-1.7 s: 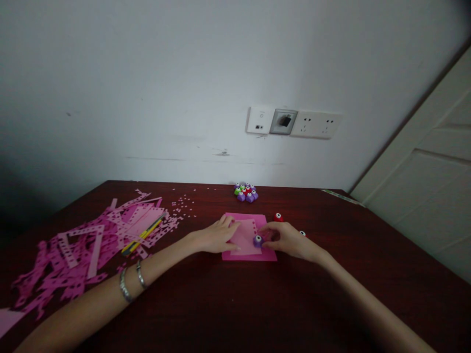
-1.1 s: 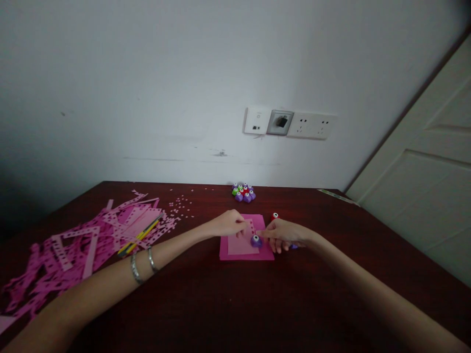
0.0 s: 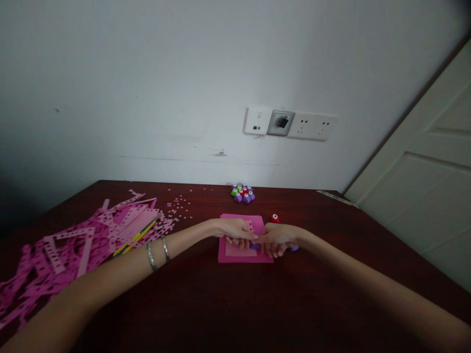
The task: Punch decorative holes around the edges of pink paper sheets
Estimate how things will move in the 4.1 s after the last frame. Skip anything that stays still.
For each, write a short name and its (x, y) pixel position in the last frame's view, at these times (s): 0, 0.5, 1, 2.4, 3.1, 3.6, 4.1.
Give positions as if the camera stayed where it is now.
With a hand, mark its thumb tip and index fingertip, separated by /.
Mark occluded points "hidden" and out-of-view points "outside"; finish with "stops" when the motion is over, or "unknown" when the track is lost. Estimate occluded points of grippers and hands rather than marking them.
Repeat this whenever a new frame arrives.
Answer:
purple craft punch: (255, 245) (255, 244) (255, 246) (274, 239) hidden hidden (276, 241)
left hand: (262, 239)/(248, 250) (262, 243)/(248, 250) (249, 242)/(239, 238) (239, 249)/(234, 241) (238, 202)/(237, 198) stops
right hand: (251, 242)/(264, 253) (249, 243)/(259, 249) (252, 235)/(267, 252) (276, 235)/(270, 232) unknown

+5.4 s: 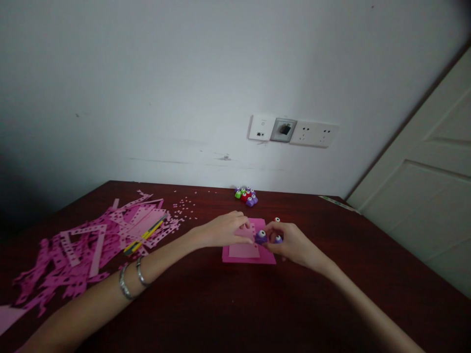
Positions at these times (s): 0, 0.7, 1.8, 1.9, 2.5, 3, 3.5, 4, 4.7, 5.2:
purple craft punch: (261, 237) (264, 246) (258, 249) stops
left hand: (254, 245)/(250, 233) (238, 255)/(237, 241) (238, 254)/(237, 240) (238, 253)/(237, 241) (240, 246)/(237, 237) (251, 237)/(243, 244) (266, 247)/(253, 252) (264, 252)/(252, 253) (250, 241)/(242, 240) (234, 249)/(231, 241)
right hand: (267, 246)/(262, 240) (269, 251)/(267, 250) (264, 255)/(259, 249) (264, 255)/(258, 249) (264, 251)/(262, 244) (259, 243)/(270, 258) (255, 249)/(267, 259) (259, 252)/(264, 256) (257, 248)/(271, 257) (261, 257)/(254, 246)

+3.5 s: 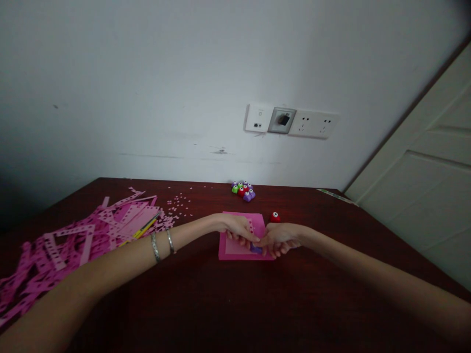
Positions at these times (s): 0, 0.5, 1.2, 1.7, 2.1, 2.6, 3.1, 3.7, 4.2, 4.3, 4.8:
purple craft punch: (256, 248) (257, 247) (255, 248) (255, 247) (268, 248) (284, 249) (293, 250) stops
left hand: (264, 244)/(250, 249) (261, 249)/(250, 249) (246, 238)/(239, 236) (231, 246)/(228, 238) (230, 246)/(227, 239) (230, 246)/(226, 239) (230, 247)/(227, 239) (232, 249)/(227, 239) (231, 240)/(227, 236) (231, 230)/(226, 230) (220, 202)/(213, 209)
right hand: (253, 246)/(264, 256) (256, 248)/(261, 252) (254, 245)/(269, 254) (259, 254)/(251, 243) unknown

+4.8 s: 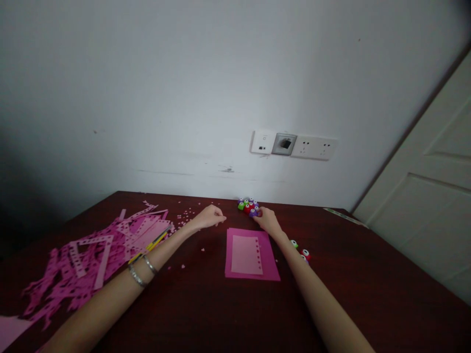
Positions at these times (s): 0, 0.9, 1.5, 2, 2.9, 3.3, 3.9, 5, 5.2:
lavender craft punch: (253, 213) (259, 210) (272, 233) (274, 232) (266, 246) stops
left hand: (227, 218)/(221, 224) (233, 227)/(228, 230) (254, 253)/(263, 253) (255, 257)/(257, 255) (240, 238)/(241, 235) (230, 243)/(228, 242) (232, 241)/(230, 242) (235, 245)/(232, 244) (235, 245)/(232, 245)
right hand: (255, 218)/(256, 214) (260, 214)/(262, 214) (274, 239)/(275, 237) (275, 238)/(275, 234) (267, 250)/(268, 251) (268, 252)/(266, 247) (272, 248)/(268, 242) (269, 250)/(265, 245) (268, 251)/(265, 245)

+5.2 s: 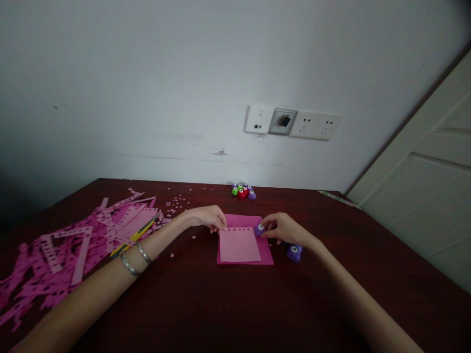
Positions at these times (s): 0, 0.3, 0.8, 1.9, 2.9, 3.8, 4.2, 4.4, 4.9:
right hand: (262, 236)/(258, 230) (262, 236)/(258, 230) (263, 236)/(259, 230) (269, 229)/(266, 223) (267, 232)/(263, 227) stops

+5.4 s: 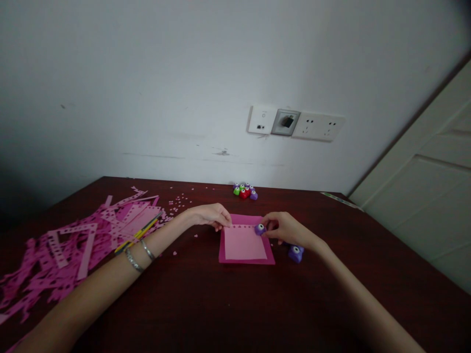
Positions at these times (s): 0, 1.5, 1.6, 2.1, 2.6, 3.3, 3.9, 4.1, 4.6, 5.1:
lavender craft punch: (260, 229) (255, 235) (256, 235) (256, 236) (256, 236) (256, 235) (256, 234) (257, 235) (275, 216) (294, 217)
left hand: (231, 228)/(230, 228) (239, 234)/(233, 235) (243, 229)/(234, 232) (259, 237)/(247, 234) (254, 237)/(250, 236) (254, 233)/(247, 233) (244, 255)/(247, 243) (246, 258)/(249, 243) (242, 257)/(247, 245) (244, 259)/(247, 248)
right hand: (263, 235)/(259, 229) (260, 235)/(261, 232) (260, 228)/(265, 233) (254, 228)/(262, 238) (253, 232)/(264, 241) (255, 232)/(262, 236) (260, 240)/(254, 234) (260, 238)/(257, 236) (276, 219)/(276, 215) (295, 220)/(296, 218)

